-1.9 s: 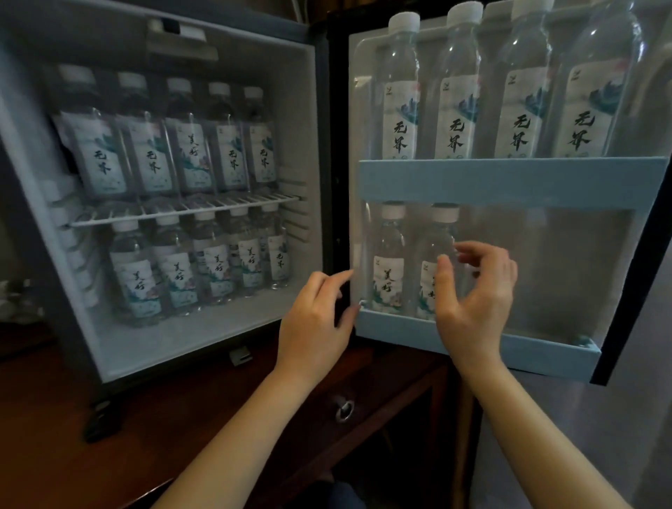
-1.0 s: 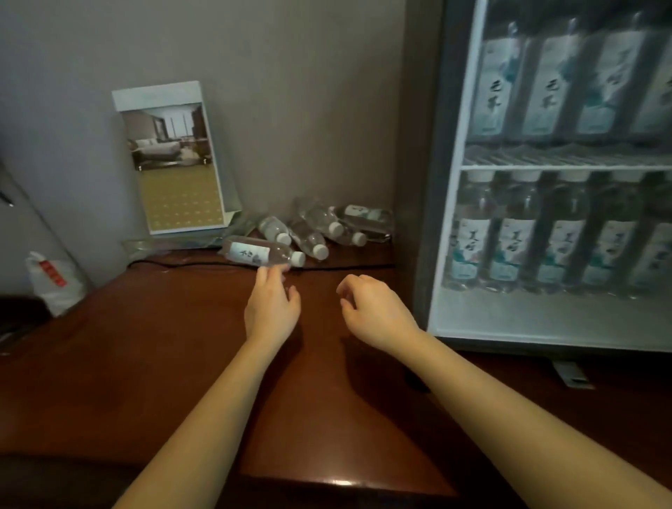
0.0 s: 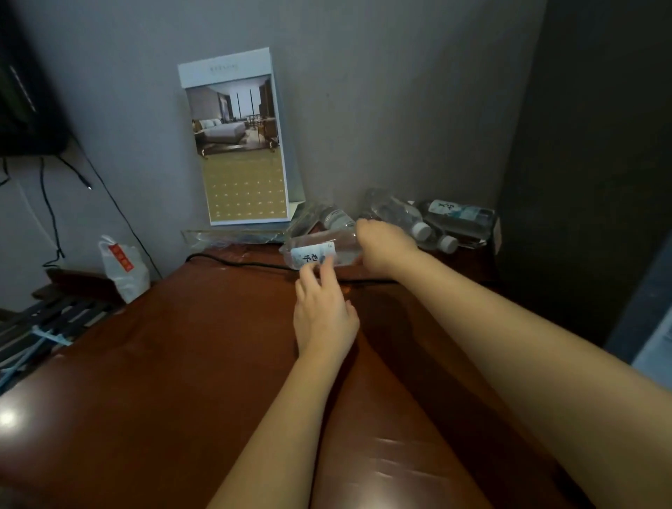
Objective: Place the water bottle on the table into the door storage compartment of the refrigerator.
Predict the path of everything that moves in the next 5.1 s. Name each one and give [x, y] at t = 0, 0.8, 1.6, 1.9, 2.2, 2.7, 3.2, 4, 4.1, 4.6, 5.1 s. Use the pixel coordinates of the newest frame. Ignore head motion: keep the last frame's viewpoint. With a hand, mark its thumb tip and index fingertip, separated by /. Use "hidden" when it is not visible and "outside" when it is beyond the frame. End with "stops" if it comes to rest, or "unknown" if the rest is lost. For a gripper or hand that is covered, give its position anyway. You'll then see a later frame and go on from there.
clear water bottle with white cap: [328, 250] [398, 300] outside hidden hidden hidden hidden hidden hidden hidden hidden
left hand: [349, 297]/[328, 251] [425, 327]/[395, 294] outside/[597, 387] unknown
right hand: [361, 251]/[361, 232] [422, 319]/[446, 252] outside/[590, 406] unknown

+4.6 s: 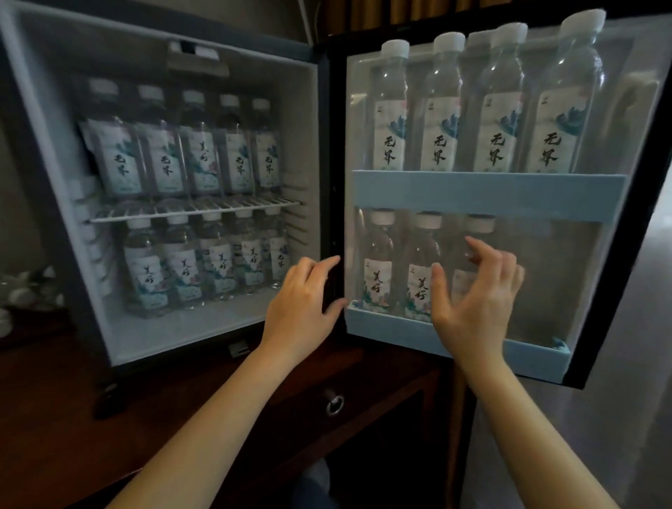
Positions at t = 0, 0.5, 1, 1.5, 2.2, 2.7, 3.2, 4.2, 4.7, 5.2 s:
clear water bottle with white cap: outside outside outside outside outside outside outside [232, 314] [502, 276] [546, 278]
left hand: [347, 294]/[337, 249] [141, 320]/[144, 317] outside outside outside outside outside [246, 363]/[241, 314] [514, 323]/[486, 271] [537, 305]/[508, 257]
right hand: [440, 263]/[471, 242] [199, 298]/[205, 298] outside outside/[4, 305] outside outside outside [232, 346]/[249, 288] [494, 308]/[516, 249] [530, 309]/[553, 255]

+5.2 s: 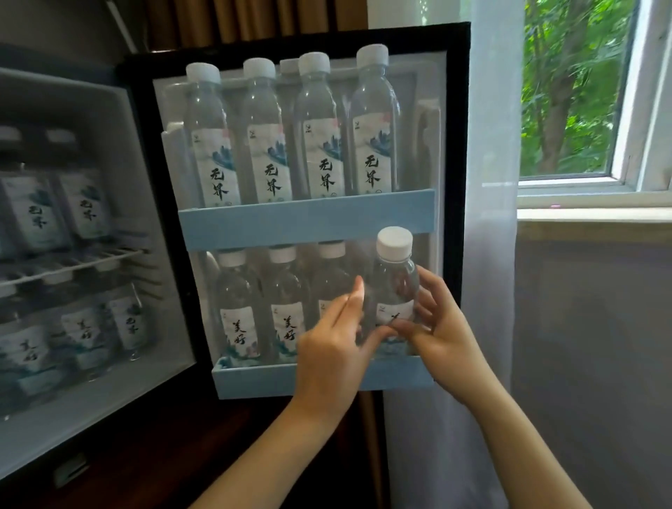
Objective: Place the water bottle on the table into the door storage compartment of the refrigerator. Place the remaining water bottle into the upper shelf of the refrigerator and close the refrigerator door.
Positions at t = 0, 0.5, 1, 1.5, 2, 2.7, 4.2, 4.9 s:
clear water bottle with white cap: [395, 294] [384, 300] [386, 301] [381, 303] hidden hidden hidden hidden
left hand: [392, 323]/[361, 278] [380, 322]/[369, 294] [319, 306]/[322, 292] [232, 331]/[239, 318] outside outside outside outside
right hand: [391, 324]/[398, 269] [384, 320]/[393, 273] [366, 333]/[410, 273] [326, 326]/[324, 306] [78, 445]/[70, 435] outside outside outside

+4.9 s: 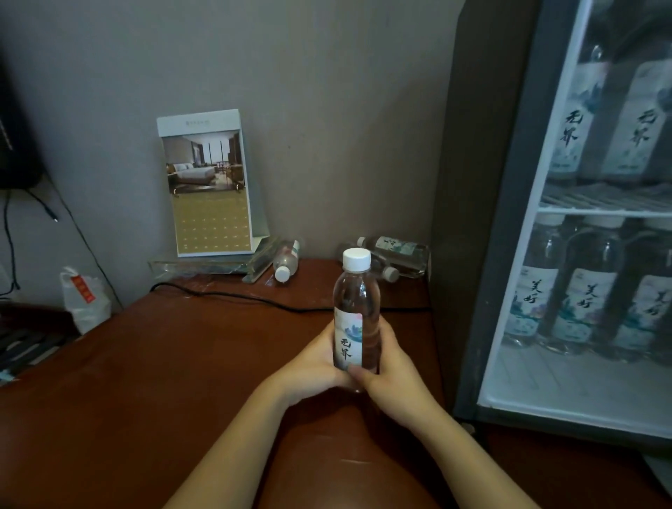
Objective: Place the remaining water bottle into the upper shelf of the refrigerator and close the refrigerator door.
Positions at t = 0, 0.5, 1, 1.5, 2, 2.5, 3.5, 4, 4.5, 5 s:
clear water bottle with white cap: [356, 318] [362, 340] outside outside outside outside outside stops
left hand: [361, 387]/[366, 320] [374, 424]/[368, 341] [643, 437]/[607, 324] outside outside outside outside/[600, 305] [326, 315]/[327, 294] [265, 306]/[267, 289] [269, 301]/[270, 280]
right hand: [348, 367]/[359, 307] [342, 389]/[361, 337] [583, 401]/[602, 302] outside outside outside outside [361, 353]/[353, 351] [286, 275]/[291, 269] [277, 266]/[284, 261]

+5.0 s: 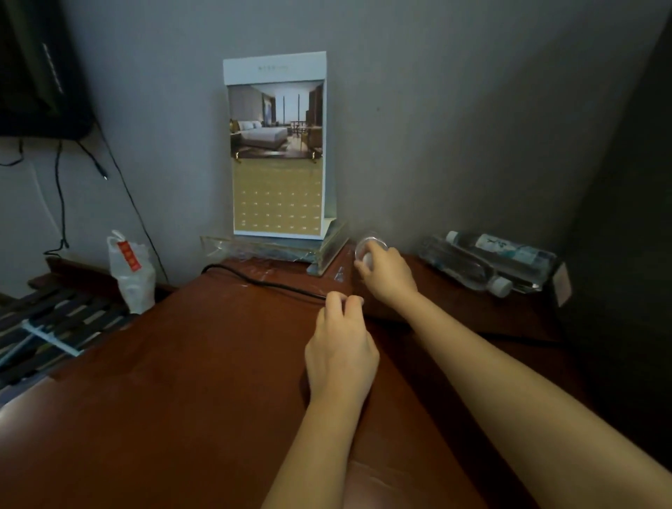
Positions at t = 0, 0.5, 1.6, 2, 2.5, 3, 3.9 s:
clear water bottle with white cap: [371, 254] [434, 295] [502, 362] [550, 369] hidden outside outside
left hand: [361, 314]/[360, 284] [459, 346]/[410, 279] [535, 401]/[538, 369] [635, 453]/[614, 389] unknown
right hand: [357, 260]/[364, 255] [456, 196]/[453, 234] [569, 445]/[584, 348] outside unknown

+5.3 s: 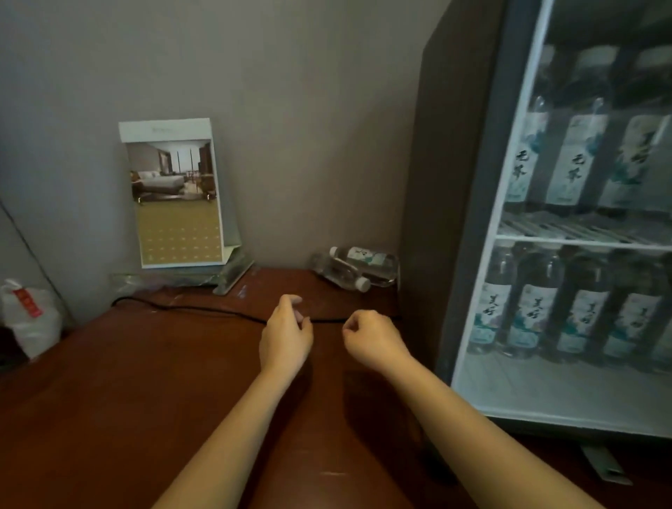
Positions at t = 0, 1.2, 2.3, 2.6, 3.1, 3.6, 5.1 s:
clear water bottle with white cap: [339, 272] [312, 285] [322, 326] [320, 329] [317, 325] [535, 359] outside
left hand: [305, 315]/[298, 299] [309, 316]/[294, 291] [328, 323]/[322, 318] [326, 348]/[323, 331] [334, 369]/[317, 309] [571, 424]/[554, 342] outside/[648, 125]
right hand: [348, 331]/[340, 334] [316, 223]/[325, 233] [316, 373]/[329, 318] [308, 378]/[328, 335] [303, 400]/[321, 320] [519, 445]/[535, 347] [670, 197]/outside

